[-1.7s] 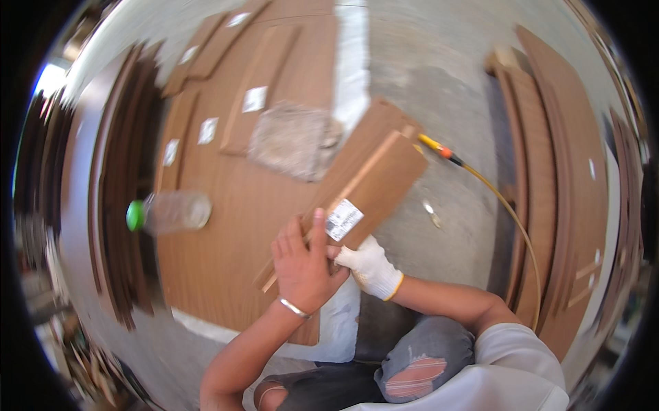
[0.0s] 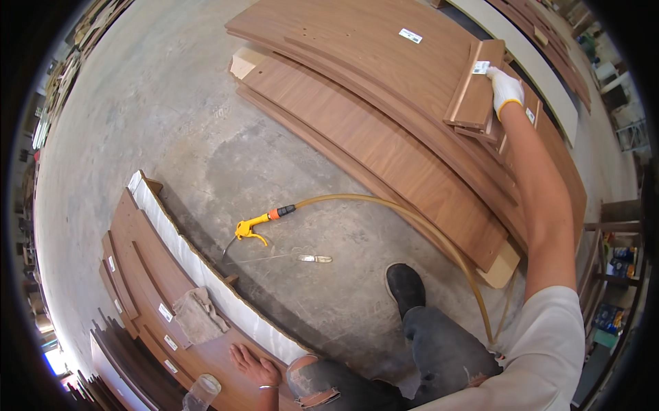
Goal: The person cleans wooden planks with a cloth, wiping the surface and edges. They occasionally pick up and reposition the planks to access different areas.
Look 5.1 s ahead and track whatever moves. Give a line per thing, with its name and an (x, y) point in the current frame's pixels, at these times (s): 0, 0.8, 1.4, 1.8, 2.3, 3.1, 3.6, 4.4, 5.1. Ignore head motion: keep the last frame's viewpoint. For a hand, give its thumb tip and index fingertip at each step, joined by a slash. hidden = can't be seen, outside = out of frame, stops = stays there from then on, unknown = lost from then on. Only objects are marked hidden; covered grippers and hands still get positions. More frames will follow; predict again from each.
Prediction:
narrow brown wooden plank: (477, 84) (445, 68) (445, 68) (445, 68) (443, 68) (470, 89) (434, 103) (415, 107) (311, 242)
narrow brown wooden plank: (492, 108) (485, 92) (481, 89) (478, 85) (490, 90) stops
right hand: (493, 68)/(502, 79) (464, 133)/(477, 105) (420, 103)/(432, 78) (433, 95)/(447, 72) (401, 109)/(410, 91) (486, 133)/(493, 119) (462, 164)/(470, 142) (459, 182)/(461, 152) (388, 253)/(375, 229)

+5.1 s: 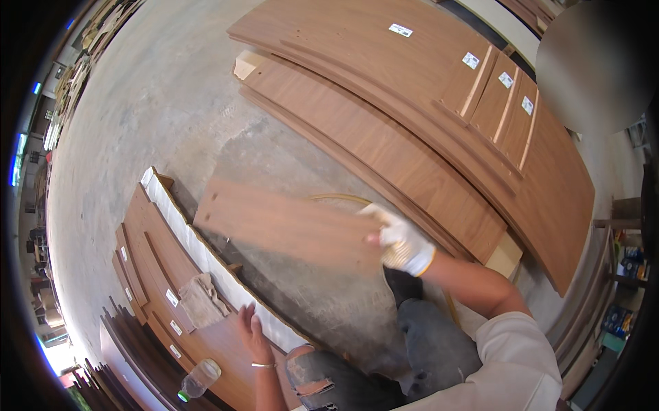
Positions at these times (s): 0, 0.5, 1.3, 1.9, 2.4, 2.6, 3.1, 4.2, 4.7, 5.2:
narrow brown wooden plank: (288, 226) (231, 304) (267, 380) (245, 383) stops
narrow brown wooden plank: (465, 80) (471, 83) (453, 93) (305, 180) (262, 377) (259, 373) (261, 368) (255, 361) stops
grey-beige cloth: (204, 300) (204, 300) (204, 300) (204, 300) (204, 300) (204, 300) (204, 300) (202, 273) (244, 276) (246, 300)
clear plastic bottle with green cap: (199, 380) (199, 380) (199, 380) (199, 380) (199, 380) (199, 380) (199, 380) (199, 380) (196, 383) (198, 355)
left hand: (255, 318)/(245, 304) (241, 324)/(230, 314) (273, 389)/(270, 384) (275, 365)/(247, 360) (317, 367)/(268, 360) (302, 360)/(264, 369) (301, 357)/(268, 368) (292, 361)/(260, 360) (203, 373)/(193, 377) (210, 341)/(205, 333)
right hand: (369, 239)/(356, 217) (424, 100)/(446, 71) (447, 124)/(441, 91) (441, 164)/(424, 144) (256, 307)/(257, 304) (238, 288)/(242, 293) (271, 290)/(271, 288) (204, 255)/(202, 248) (253, 262)/(248, 257) (249, 282)/(242, 287)

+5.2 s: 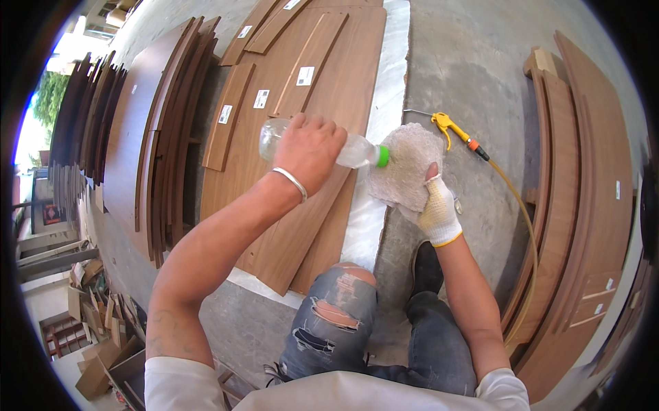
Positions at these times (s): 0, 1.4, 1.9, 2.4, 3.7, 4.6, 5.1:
grey-beige cloth: (408, 167) (353, 150) (289, 141) (301, 134) (322, 172) (303, 195) (348, 163)
clear plastic bottle with green cap: (321, 147) (227, 149) stops
left hand: (319, 148)/(329, 139) (283, 221)/(257, 207) (299, 225)/(276, 205) (306, 230)/(279, 208) unknown
right hand: (432, 163)/(404, 154) (355, 189)/(358, 160) (296, 174)/(286, 144) (307, 166)/(303, 135) (332, 191)/(324, 164) (321, 217)/(306, 196) (343, 194)/(350, 163)

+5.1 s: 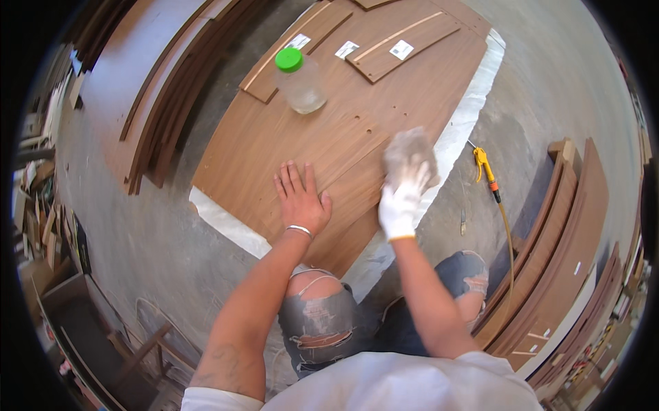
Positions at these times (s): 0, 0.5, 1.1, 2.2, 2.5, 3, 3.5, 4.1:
grey-beige cloth: (411, 159) (401, 171) (391, 133) (314, 211) (293, 250) (299, 247) (290, 172) (288, 188)
left hand: (321, 192)/(304, 162) (322, 189)/(304, 161) (366, 173)/(338, 152) (378, 163)/(356, 148) (382, 172)/(362, 149) (382, 169)/(361, 146) (394, 169)/(376, 146) (379, 167)/(359, 145)
right hand: (382, 183)/(404, 158) (372, 201)/(388, 171) (381, 157)/(385, 128) (345, 223)/(316, 229) (318, 265)/(300, 272) (321, 255)/(306, 261) (320, 185)/(291, 179) (311, 208)/(285, 202)

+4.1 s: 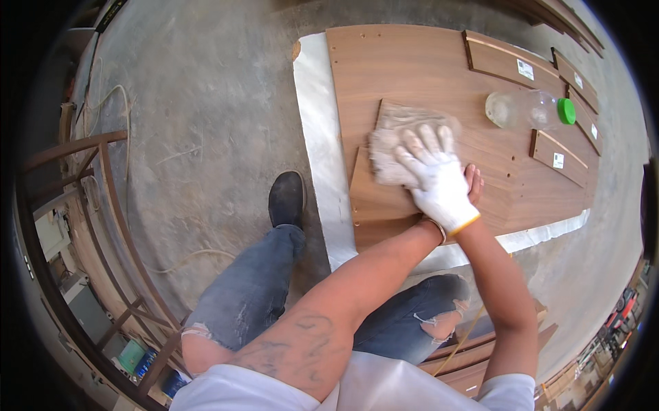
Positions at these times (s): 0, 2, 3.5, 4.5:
narrow brown wooden plank: (427, 190) (440, 195) stops
grey-beige cloth: (412, 144) (514, 179) (392, 198) (364, 194)
left hand: (470, 206)/(478, 178) (401, 163)/(408, 129) (380, 148)/(396, 126) (365, 144)/(392, 121)
right hand: (408, 179)/(397, 150) (494, 194)/(512, 174) (372, 227)/(382, 199) (344, 218)/(343, 192)

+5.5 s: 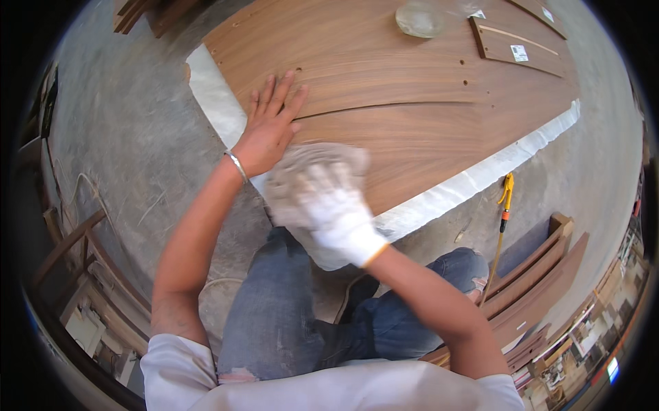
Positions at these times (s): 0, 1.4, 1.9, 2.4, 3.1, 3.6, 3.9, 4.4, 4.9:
grey-beige cloth: (314, 183) (285, 189) (470, 121) (431, 65) (431, 85) (431, 86) (430, 85) (384, 79) (384, 79)
left hand: (294, 121)/(307, 85) (294, 129)/(309, 91) (297, 130)/(308, 96) (317, 142)/(317, 119) (345, 205)/(365, 178) (359, 195)/(383, 172) (348, 205)/(369, 186) (343, 205)/(357, 195) (342, 206)/(356, 203)
right hand: (314, 219)/(300, 188) (288, 223)/(270, 201) (436, 137)/(461, 109) (433, 108)/(433, 68) (427, 118)/(429, 83) (426, 117)/(428, 81) (421, 112)/(428, 80) (436, 148)/(442, 115) (456, 233)/(466, 234)

